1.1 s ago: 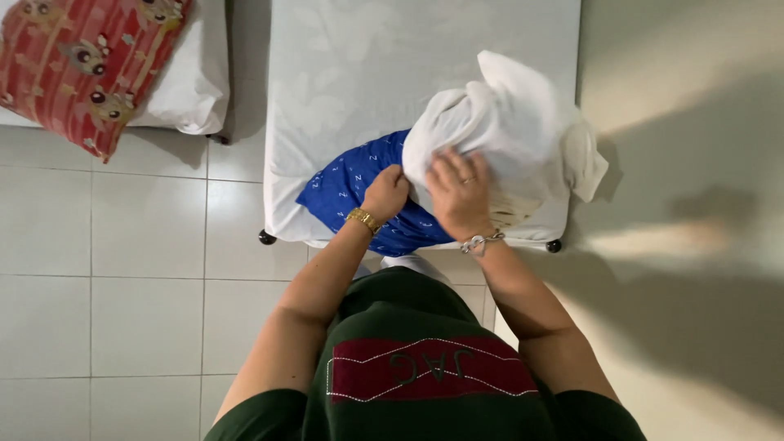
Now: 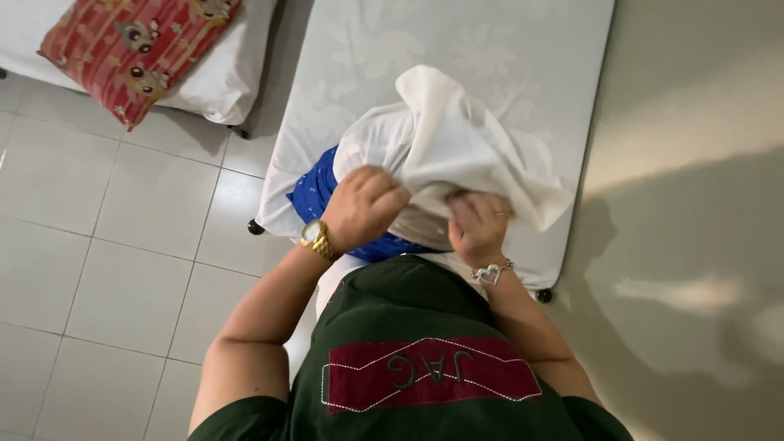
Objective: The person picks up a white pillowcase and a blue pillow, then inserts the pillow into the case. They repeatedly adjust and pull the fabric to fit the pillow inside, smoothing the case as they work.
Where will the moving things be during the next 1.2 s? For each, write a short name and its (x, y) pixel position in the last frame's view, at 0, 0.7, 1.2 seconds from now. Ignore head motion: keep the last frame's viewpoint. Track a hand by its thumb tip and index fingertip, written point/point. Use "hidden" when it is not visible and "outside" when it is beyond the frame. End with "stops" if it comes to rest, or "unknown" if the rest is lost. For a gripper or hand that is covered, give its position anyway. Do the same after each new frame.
white pillowcase: (447, 153) (409, 172) (408, 168)
blue patterned pillow: (328, 196) (347, 240) (347, 233)
left hand: (399, 202)/(403, 194) (339, 227)/(336, 222) (322, 169)/(316, 177)
right hand: (452, 211)/(453, 197) (423, 241)/(414, 225) (410, 184)/(411, 156)

